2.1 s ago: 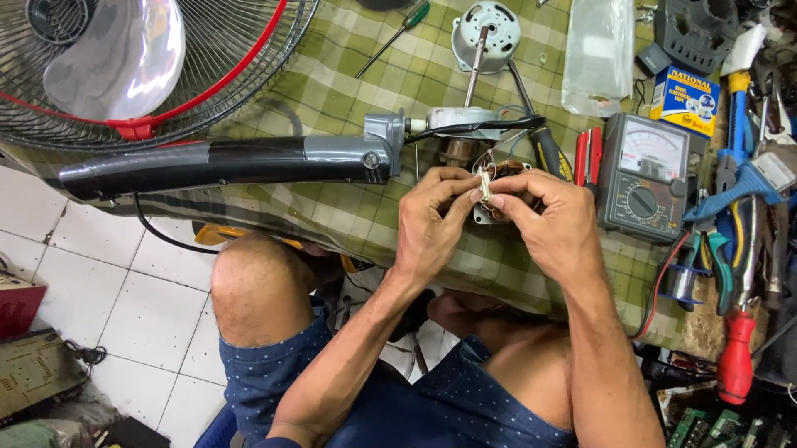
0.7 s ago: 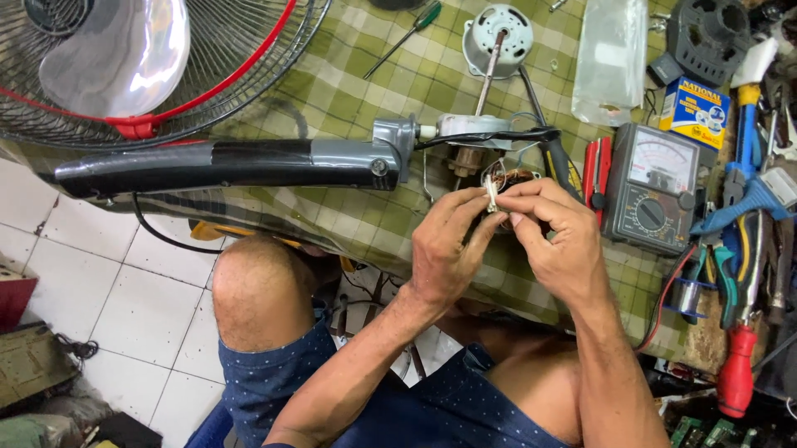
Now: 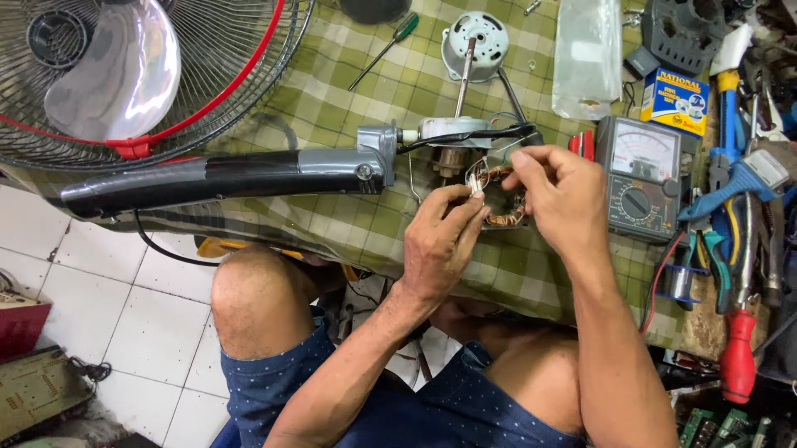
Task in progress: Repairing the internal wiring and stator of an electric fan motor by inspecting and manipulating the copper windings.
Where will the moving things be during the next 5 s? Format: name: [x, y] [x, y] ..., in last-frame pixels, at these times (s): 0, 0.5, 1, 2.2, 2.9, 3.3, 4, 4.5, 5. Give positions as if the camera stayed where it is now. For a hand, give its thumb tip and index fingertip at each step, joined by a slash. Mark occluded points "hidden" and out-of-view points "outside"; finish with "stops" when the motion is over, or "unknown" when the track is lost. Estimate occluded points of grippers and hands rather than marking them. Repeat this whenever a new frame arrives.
white zip tie: [481, 175] [481, 176] [499, 189] [508, 186] [491, 185] [489, 188] [491, 190] [486, 193] [492, 189]
right hand: [518, 157]/[511, 159] [498, 162]/[494, 171] [525, 181]/[523, 197] [516, 186]/[515, 187] [508, 181]/[516, 186] [522, 192]/[519, 197] [538, 203]/[504, 190] [503, 207]/[494, 199] [510, 186]/[501, 195]

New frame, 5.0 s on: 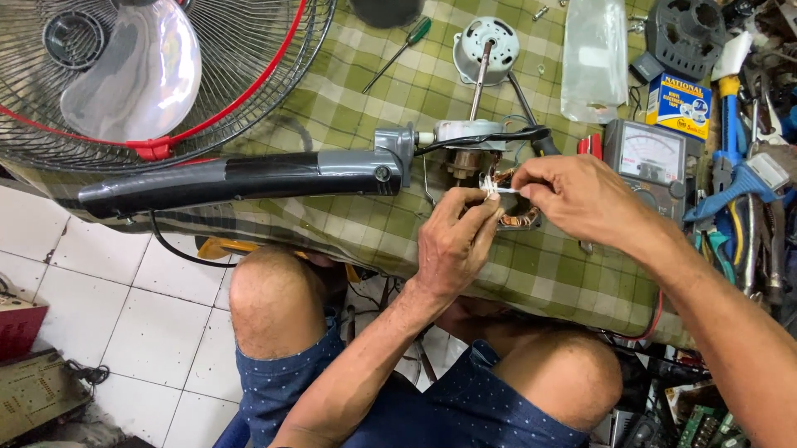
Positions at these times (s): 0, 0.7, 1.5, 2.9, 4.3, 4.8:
white zip tie: [507, 190] [509, 194] [506, 189] [532, 174] stops
left hand: [499, 211]/[498, 206] [497, 210]/[493, 203] [496, 210]/[494, 203] [475, 203]/[487, 193] [478, 189]/[481, 171] [487, 190]/[485, 170]
right hand: [525, 188]/[515, 196] [536, 190]/[535, 200] [514, 186]/[519, 199] [512, 209]/[502, 206] [503, 209]/[502, 198] [498, 203]/[495, 199]

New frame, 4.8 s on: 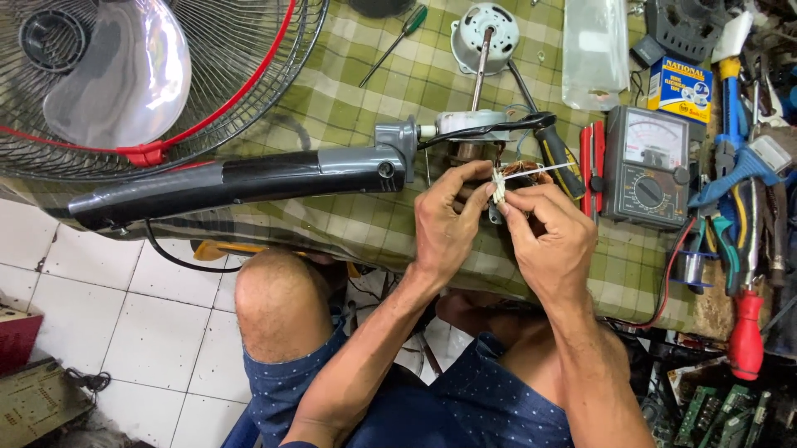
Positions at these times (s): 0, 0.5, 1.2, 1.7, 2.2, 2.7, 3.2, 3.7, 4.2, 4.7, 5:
left hand: [491, 184]/[489, 164] [508, 196]/[490, 177] [509, 201]/[496, 176] [515, 197]/[490, 170] [507, 198]/[493, 169] [505, 200]/[493, 169] [504, 200]/[492, 168] [497, 196]/[500, 176] [484, 180]/[489, 166] [487, 186]/[487, 170] [520, 203]/[483, 173]
right hand: [503, 197]/[501, 193] [496, 230]/[558, 153] [495, 221]/[561, 153] [506, 226]/[557, 148] [507, 231]/[547, 141] [510, 231]/[540, 147] [505, 223]/[510, 193] [508, 216]/[509, 193] [508, 218]/[508, 196] [508, 219]/[509, 192] [543, 183]/[536, 161]

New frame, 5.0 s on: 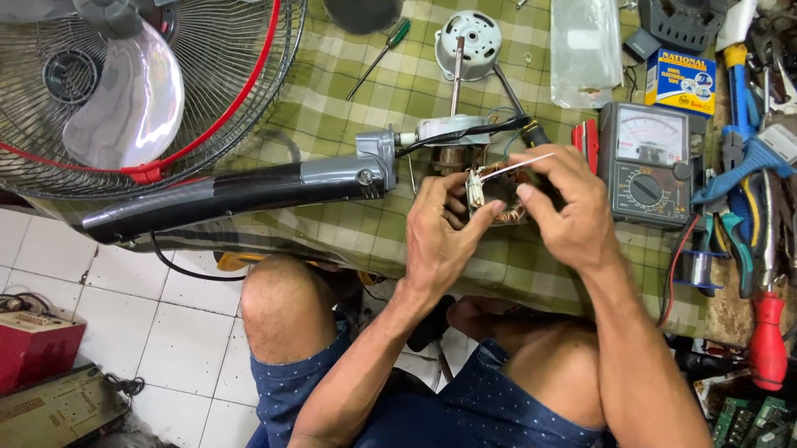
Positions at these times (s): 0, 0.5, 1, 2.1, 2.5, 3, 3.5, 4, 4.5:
copper-wound motor stator: [501, 195] [493, 197] [493, 197] [497, 195] [495, 195] [485, 204] [500, 198] [505, 203] [498, 204]
white zip tie: [517, 165] [517, 165] [517, 165] [510, 178] [492, 187] [463, 178] [508, 179] stops
left hand: [497, 206]/[462, 178] [483, 203]/[462, 181] [478, 201]/[458, 183] [480, 199]/[460, 182] [478, 196]/[468, 203] [474, 198]/[466, 208] [478, 201]/[468, 205] [476, 201]/[470, 192] [390, 201]/[399, 134]
right hand: [520, 185]/[511, 163] [495, 167]/[466, 163] [489, 178]/[464, 171] [496, 173]/[499, 191] [498, 175]/[505, 201] [463, 169]/[470, 198] [491, 223]/[517, 154] [479, 235]/[522, 147] [457, 245]/[509, 149]

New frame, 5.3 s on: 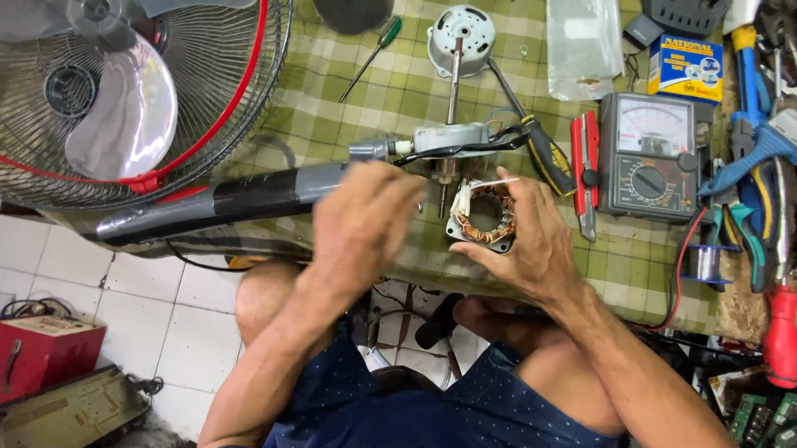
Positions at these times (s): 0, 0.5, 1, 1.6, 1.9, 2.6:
black sleeved motor cable: [461, 148] [461, 148] [461, 148] [462, 148] [467, 148] [480, 105]
left hand: [421, 196]/[421, 187] [456, 208]/[466, 206] [479, 227]/[459, 199] [454, 210]/[441, 191] [427, 177]/[417, 122] [435, 140]/[431, 117]
right hand: [456, 250]/[498, 173] [463, 249]/[472, 215] [474, 256]/[498, 185] [490, 168]/[490, 157] [489, 167]/[493, 155] [500, 128]/[498, 122]

